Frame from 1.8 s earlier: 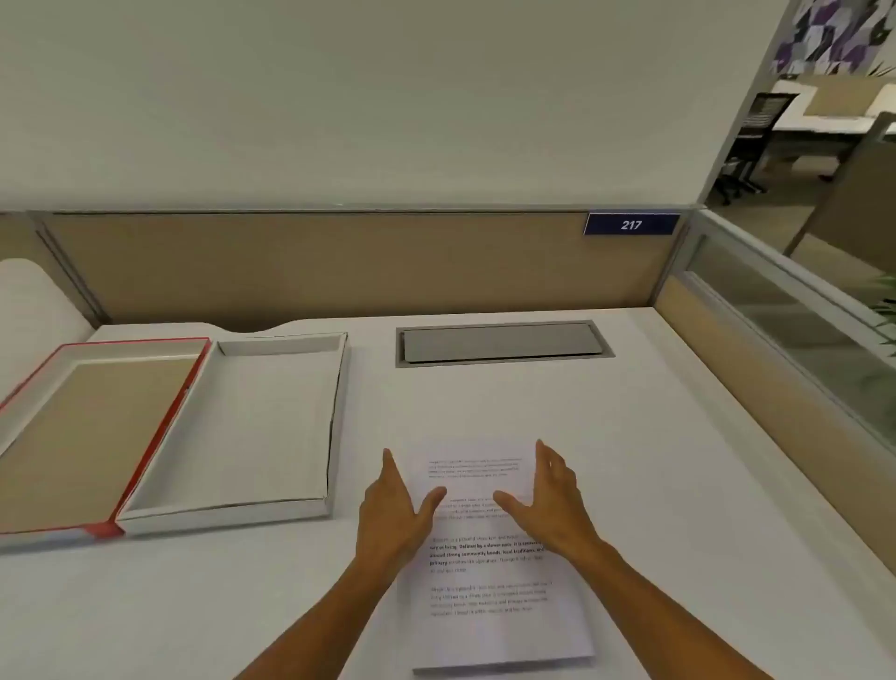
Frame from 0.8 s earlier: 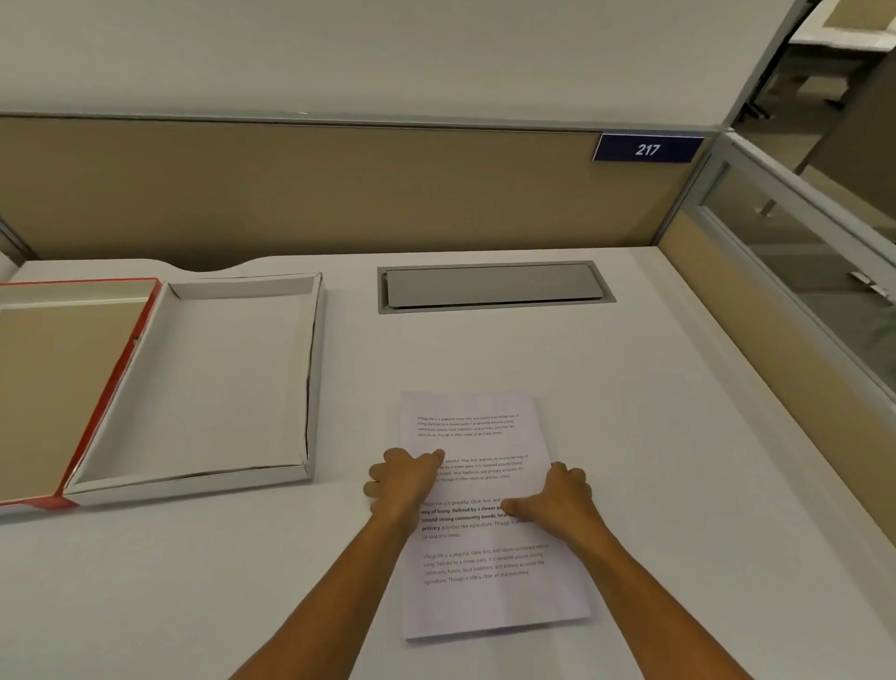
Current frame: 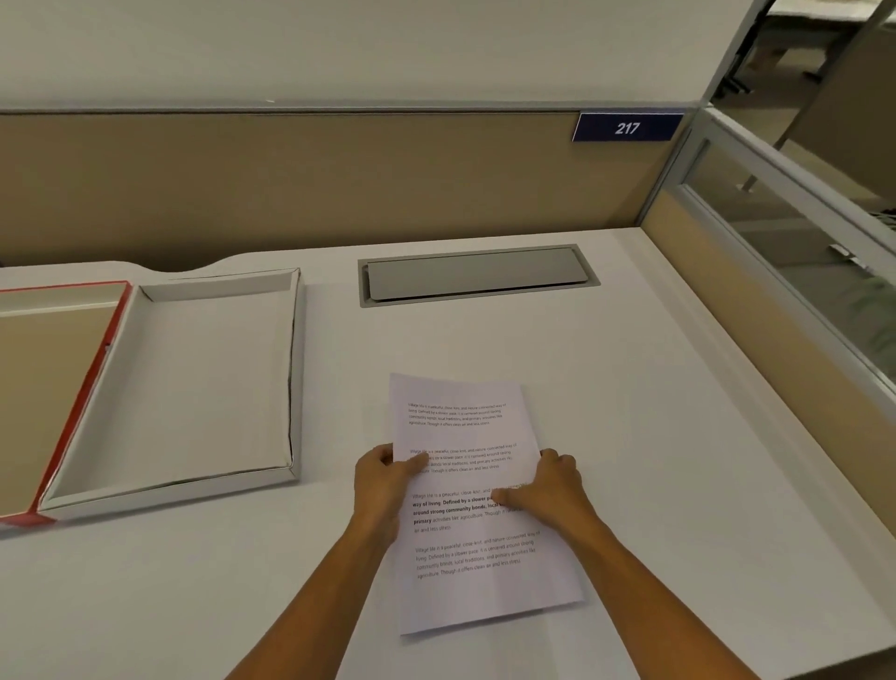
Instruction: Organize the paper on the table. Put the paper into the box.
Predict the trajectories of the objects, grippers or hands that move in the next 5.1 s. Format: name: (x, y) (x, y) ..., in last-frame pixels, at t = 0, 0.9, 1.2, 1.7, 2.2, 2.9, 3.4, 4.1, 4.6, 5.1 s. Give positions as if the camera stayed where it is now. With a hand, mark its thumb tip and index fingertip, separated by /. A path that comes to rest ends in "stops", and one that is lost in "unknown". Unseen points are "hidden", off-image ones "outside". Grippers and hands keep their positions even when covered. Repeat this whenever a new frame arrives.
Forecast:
stack of printed paper: (472, 492) (489, 437) (479, 438) (480, 445) (481, 445) (480, 443) (452, 433) (346, 398) (212, 353) (192, 374)
left hand: (428, 460)/(418, 450) (437, 435)/(413, 399) (424, 447)/(397, 411) (430, 462)/(402, 422) (428, 464)/(403, 426) (422, 474)/(406, 436) (396, 453)/(387, 431) (294, 400)/(298, 392) (169, 361)/(159, 358) (152, 393)/(143, 396)
right hand: (486, 493)/(537, 459) (538, 417)/(537, 391) (516, 439)/(520, 413) (519, 445)/(524, 424) (519, 447)/(526, 417) (518, 450)/(525, 420) (509, 439)/(519, 431) (407, 383)/(397, 381) (281, 345)/(269, 342) (248, 361)/(242, 361)

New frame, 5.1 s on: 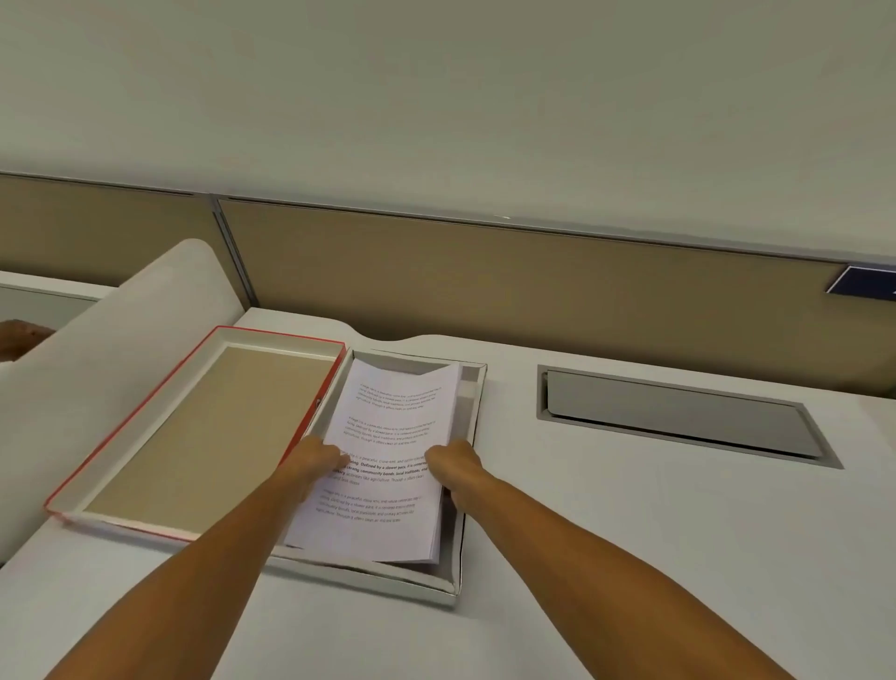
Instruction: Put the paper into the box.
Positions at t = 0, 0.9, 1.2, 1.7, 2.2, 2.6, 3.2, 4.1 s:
stack of printed paper: (385, 456) (385, 451) (387, 451) (384, 456) (383, 456) (384, 455) (383, 448) (381, 480)
left hand: (346, 461)/(335, 459) (347, 455)/(340, 450) (348, 453)/(338, 452) (340, 431)/(323, 439) (331, 447)/(320, 450) (346, 454)/(318, 431) (345, 542)/(348, 429) (325, 474)/(299, 418)
right hand: (433, 457)/(425, 453) (434, 457)/(429, 456) (433, 458)/(430, 457) (421, 456)/(469, 439) (420, 456)/(469, 439) (423, 442)/(455, 419) (421, 394)/(440, 376) (396, 402)/(406, 376)

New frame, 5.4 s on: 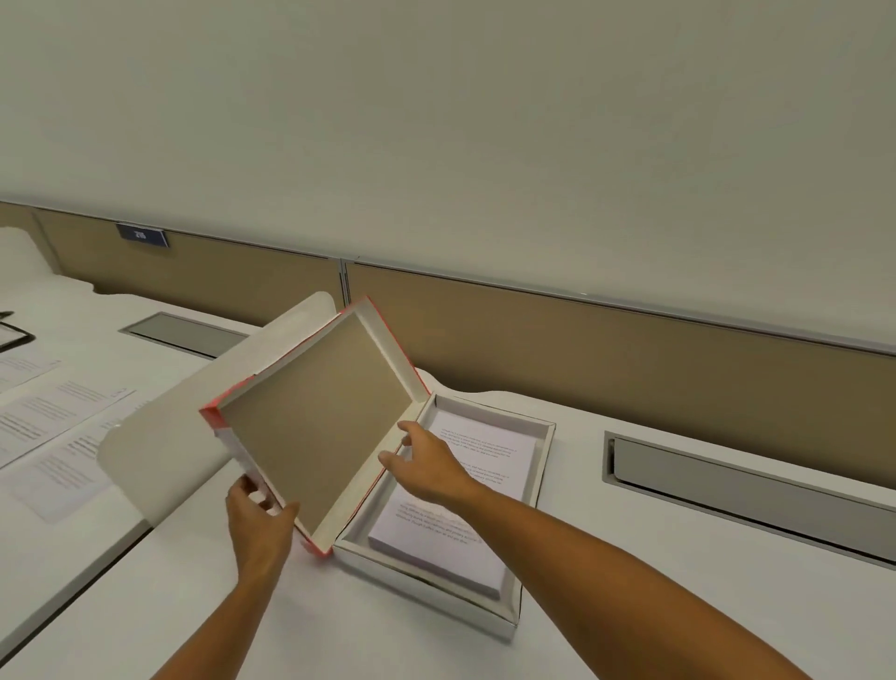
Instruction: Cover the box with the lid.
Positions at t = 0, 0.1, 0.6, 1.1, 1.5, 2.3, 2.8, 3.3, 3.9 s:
red-edged box lid: (319, 421) (327, 418) (400, 420) (423, 462) (436, 462) (455, 482) (459, 488) stops
left hand: (304, 503)/(263, 478) (310, 502)/(268, 475) (360, 520)/(327, 490) (317, 505)/(320, 534) (346, 513)/(342, 522) (364, 518)/(353, 513) (372, 517)/(361, 501) (442, 495)/(427, 456) (440, 500)/(426, 461)
right hand: (379, 451)/(396, 422) (373, 444)/(392, 418) (391, 397)/(394, 405) (431, 455)/(453, 456) (479, 491)/(492, 491) (507, 548)/(528, 549) (516, 567)/(525, 562) (469, 503)/(494, 465) (466, 512)/(491, 476)

